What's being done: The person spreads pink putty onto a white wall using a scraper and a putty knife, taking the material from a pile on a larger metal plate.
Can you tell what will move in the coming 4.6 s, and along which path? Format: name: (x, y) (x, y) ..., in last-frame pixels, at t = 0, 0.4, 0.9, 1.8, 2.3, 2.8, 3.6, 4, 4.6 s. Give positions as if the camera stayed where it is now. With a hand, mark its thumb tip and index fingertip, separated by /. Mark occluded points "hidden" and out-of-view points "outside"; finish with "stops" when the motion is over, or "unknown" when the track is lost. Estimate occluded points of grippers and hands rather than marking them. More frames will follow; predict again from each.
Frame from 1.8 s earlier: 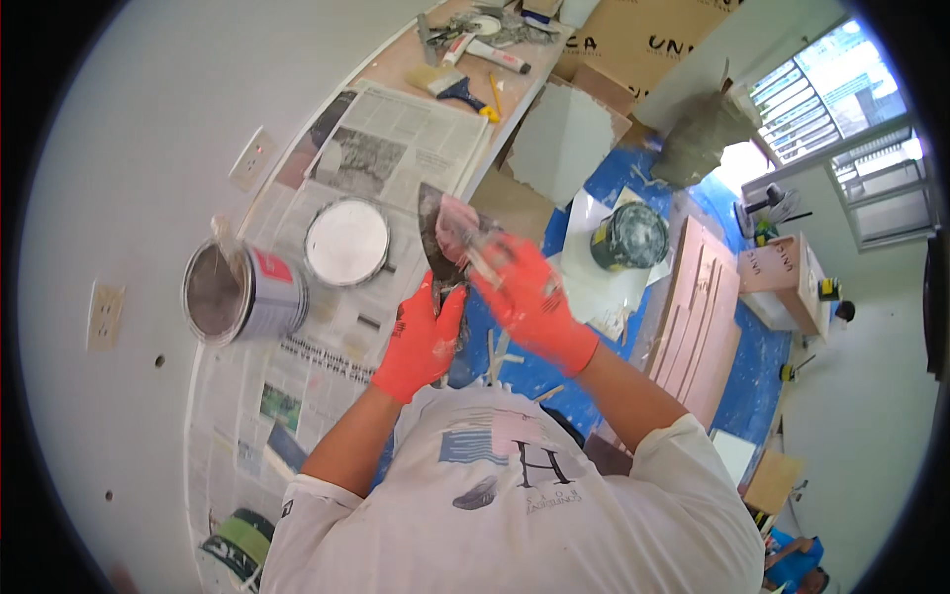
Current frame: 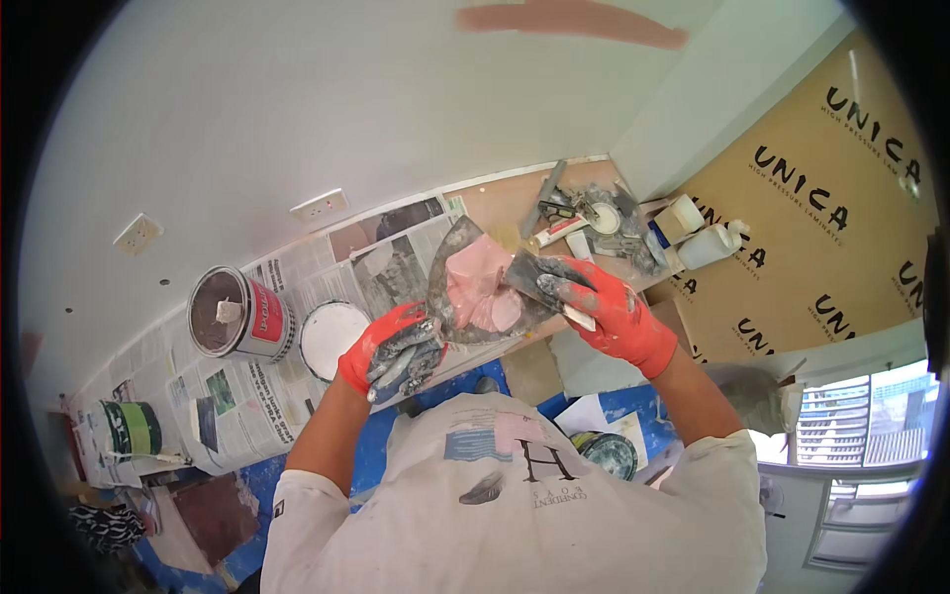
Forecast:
wide putty knife with blue handle: (460, 294) (371, 265) (353, 295) (383, 207) (417, 203) (425, 284) (413, 268) (424, 233) (649, 121)
rectangular metal scraper with white grip: (546, 288) (558, 188) (542, 67) (509, 190) (488, 193) (521, 164) (510, 218) (470, 259) (397, 248)
left hand: (423, 310)/(433, 323) (335, 289)/(356, 289) (330, 319)/(353, 330) (390, 255)/(390, 243) (446, 275)/(432, 230) (395, 320)/(401, 311) (383, 302)/(412, 305) (422, 270)/(430, 267) (397, 281)/(357, 246)
right hand: (571, 317)/(551, 287) (572, 195)/(564, 175) (567, 73)/(561, 64) (509, 229)/(521, 188) (504, 226)/(497, 187) (539, 207)/(542, 176) (531, 254)/(515, 231) (470, 264)/(466, 233) (649, 144)/(644, 131)

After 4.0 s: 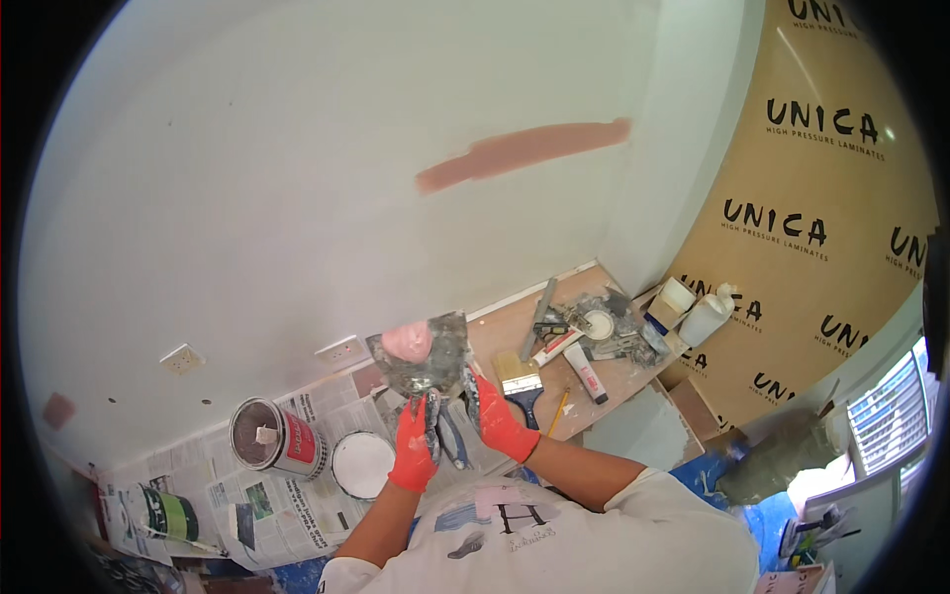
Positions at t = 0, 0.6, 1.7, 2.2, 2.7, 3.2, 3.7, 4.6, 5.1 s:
wide putty knife with blue handle: (425, 371) (602, 229) (634, 127) (609, 126) (527, 140) (618, 157) (638, 140) (631, 129) (646, 138)
rectangular metal scraper with white grip: (469, 389) (403, 386) (438, 419) (428, 415) (417, 426) (436, 421) (454, 412) (472, 407) (485, 396)
left hand: (424, 404)/(432, 400) (405, 414)/(369, 386) (431, 438)/(409, 410) (417, 434)/(400, 407) (407, 445)/(391, 413) (424, 439)/(408, 411) (444, 432)/(424, 404) (460, 426)/(443, 396) (472, 412)/(459, 382)
right hand: (468, 393)/(464, 366) (605, 252)/(601, 240) (629, 121)/(628, 130) (606, 116)/(605, 127) (516, 142)/(517, 145) (616, 157)/(609, 163) (630, 138)/(629, 142) (627, 125)/(624, 134) (650, 132)/(644, 141)

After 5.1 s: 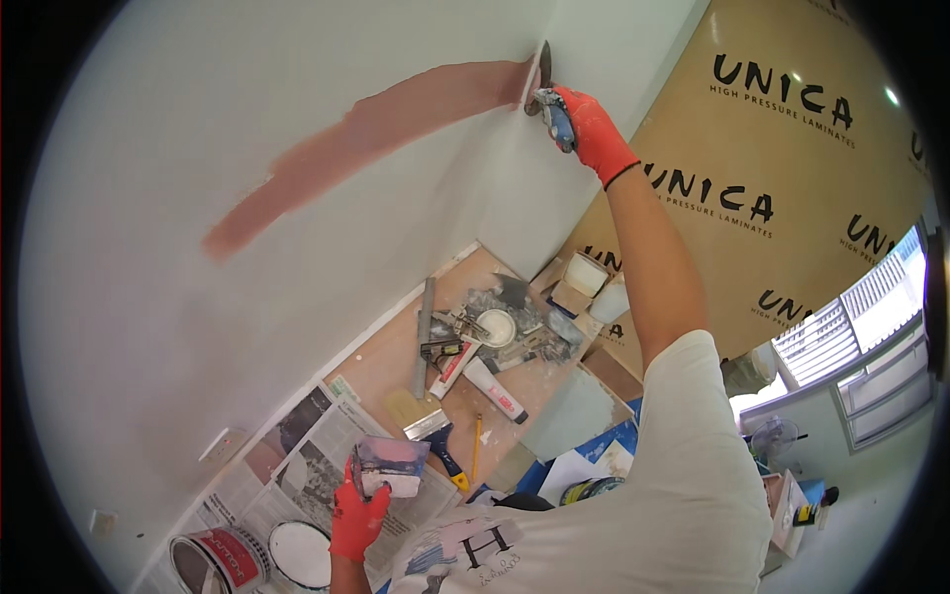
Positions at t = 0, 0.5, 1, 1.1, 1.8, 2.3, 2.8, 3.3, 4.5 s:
wide putty knife with blue handle: (543, 95) (487, 98) (323, 151) (293, 164) (141, 300) (287, 542) (507, 181) (518, 81) (265, 185)
rectangular metal scraper with white grip: (390, 465) (373, 484) (350, 513) (343, 520) (307, 539) (254, 475) (262, 481) (310, 468) (255, 542)
left hand: (385, 490)/(357, 455) (369, 509)/(336, 475) (345, 539)/(320, 503) (339, 546)/(315, 509) (302, 564)/(290, 544) (258, 523)/(255, 494) (231, 495)/(236, 456) (274, 479)/(274, 442) (230, 553)/(229, 531)
right hand: (550, 88)/(540, 99) (480, 91)/(481, 108) (302, 164)/(326, 177) (267, 183)/(293, 195) (117, 369)/(152, 304) (360, 538)/(309, 527) (485, 223)/(489, 193) (505, 79)/(492, 94) (203, 237)/(265, 187)

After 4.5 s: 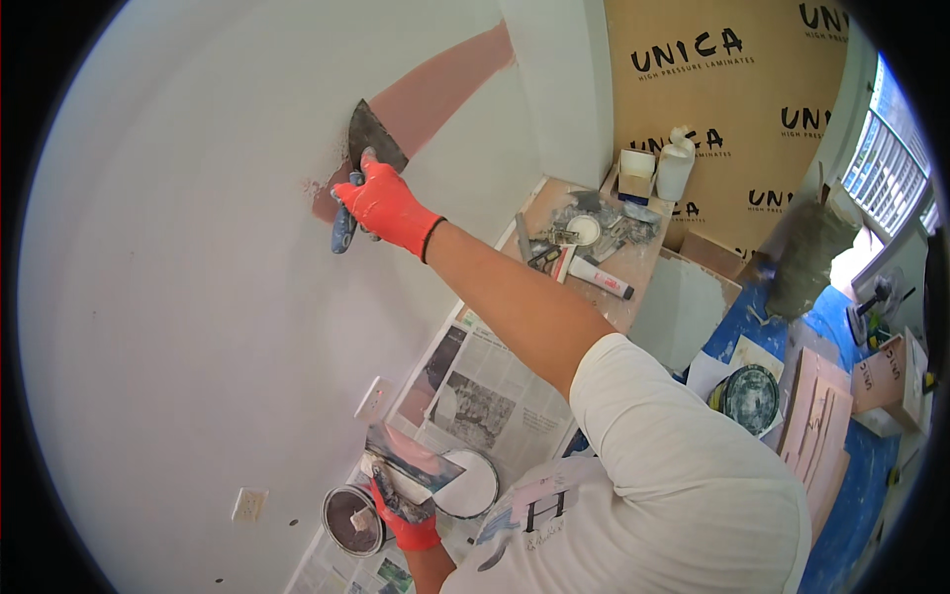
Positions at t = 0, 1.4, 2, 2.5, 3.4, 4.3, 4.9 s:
wide putty knife with blue handle: (370, 153) (471, 246) (519, 80) (443, 156) (364, 420) (330, 319) (469, 260)
rectangular metal scraper with white grip: (408, 462) (353, 472) (421, 407) (433, 399) (373, 477) (383, 501) (359, 481)
left hand: (383, 476)/(382, 458) (353, 475)/(343, 450) (398, 417)/(389, 397) (398, 408)/(403, 388) (361, 480)/(362, 464) (355, 508)/(348, 483) (328, 482)/(336, 461)
right hand: (338, 190)/(368, 160) (507, 274)/(485, 247) (517, 87)/(511, 84) (439, 188)/(440, 167) (429, 434)/(378, 396) (336, 359)/(339, 318) (489, 297)/(477, 266)

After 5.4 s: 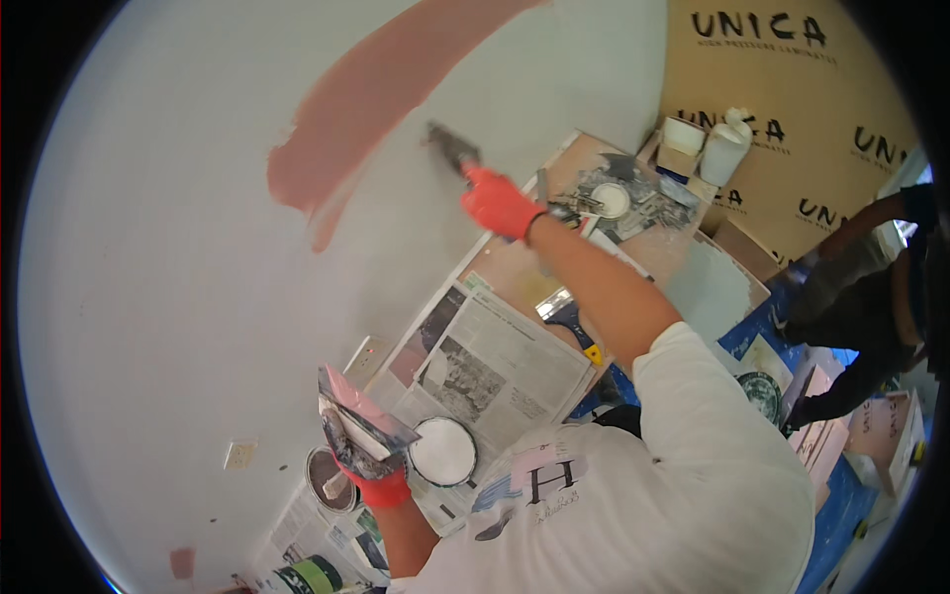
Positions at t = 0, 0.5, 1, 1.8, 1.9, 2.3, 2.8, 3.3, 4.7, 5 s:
wide putty knife with blue handle: (460, 156) (481, 280) (425, 176) outside outside outside (453, 23) (358, 103) (318, 428) (430, 402)
rectangular metal scraper with white grip: (364, 417) (374, 347) (382, 379) (404, 351) (405, 353) (403, 370) (393, 402) (381, 437) (368, 467) (348, 483)
left hand: (327, 414)/(334, 386) (340, 342)/(354, 320) (343, 379)/(355, 357) (362, 361)/(374, 333) (363, 362)/(375, 334) (363, 381)/(373, 360) (367, 415)/(366, 395) (347, 439)/(354, 422) (366, 481)/(363, 459) (322, 488)/(327, 465)
right hand: (470, 196)/(466, 171) (517, 299)/(496, 273) (431, 217)/(434, 182) outside/(514, 1) outside outside (420, 50)/(456, 28) (319, 151)/(371, 103) (387, 454)/(334, 420) (475, 415)/(440, 389)

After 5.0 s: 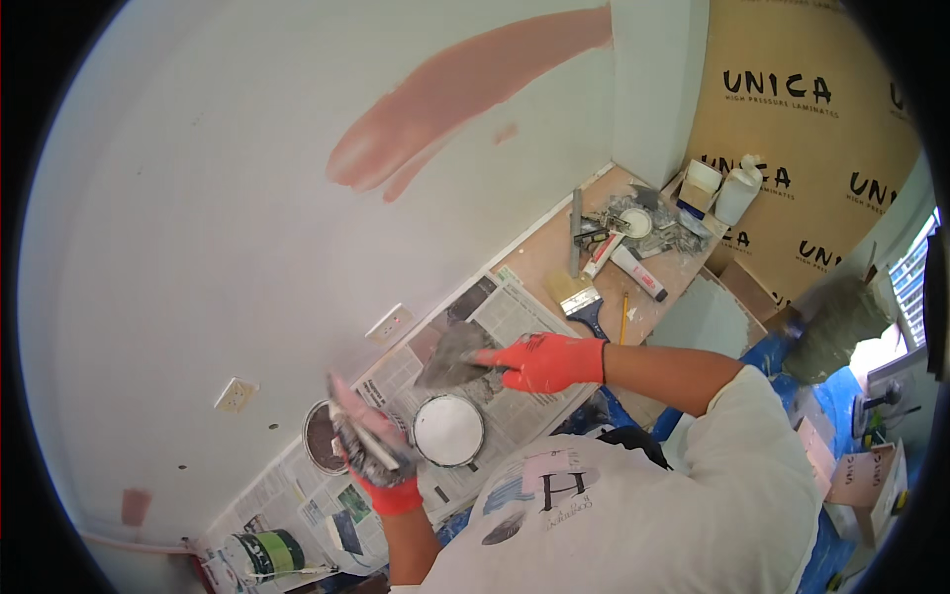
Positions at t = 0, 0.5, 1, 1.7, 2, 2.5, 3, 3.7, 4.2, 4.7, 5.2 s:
wide putty knife with blue handle: (465, 358) (531, 139) (487, 149) (385, 260) (489, 254) (615, 83) (594, 55) (489, 131) (421, 269) (548, 300) (599, 250)
rectangular metal scraper with white grip: (365, 425) (380, 423) (387, 417) (393, 419) (395, 409) (441, 361) (462, 336) (459, 354) (415, 344) (502, 273) (509, 293)
left hand: (336, 424)/(346, 403) (339, 419)/(352, 412) (347, 419)/(358, 401) (355, 415)/(363, 399) (358, 408)/(370, 390) (402, 367)/(409, 347) (431, 338)/(433, 323) (417, 355)/(430, 342) (391, 338)/(405, 329) (427, 311)/(428, 273) (497, 320)/(489, 290)
right hand: (507, 376)/(476, 348) (526, 147)/(520, 148) (474, 177)/(484, 154) (388, 296)/(394, 260) (498, 288)/(494, 261) (608, 111)/(615, 94) (588, 77)/(597, 59) (483, 179)/(483, 163) (473, 318)/(434, 276) (590, 297)/(551, 286) (635, 246)/(596, 237)

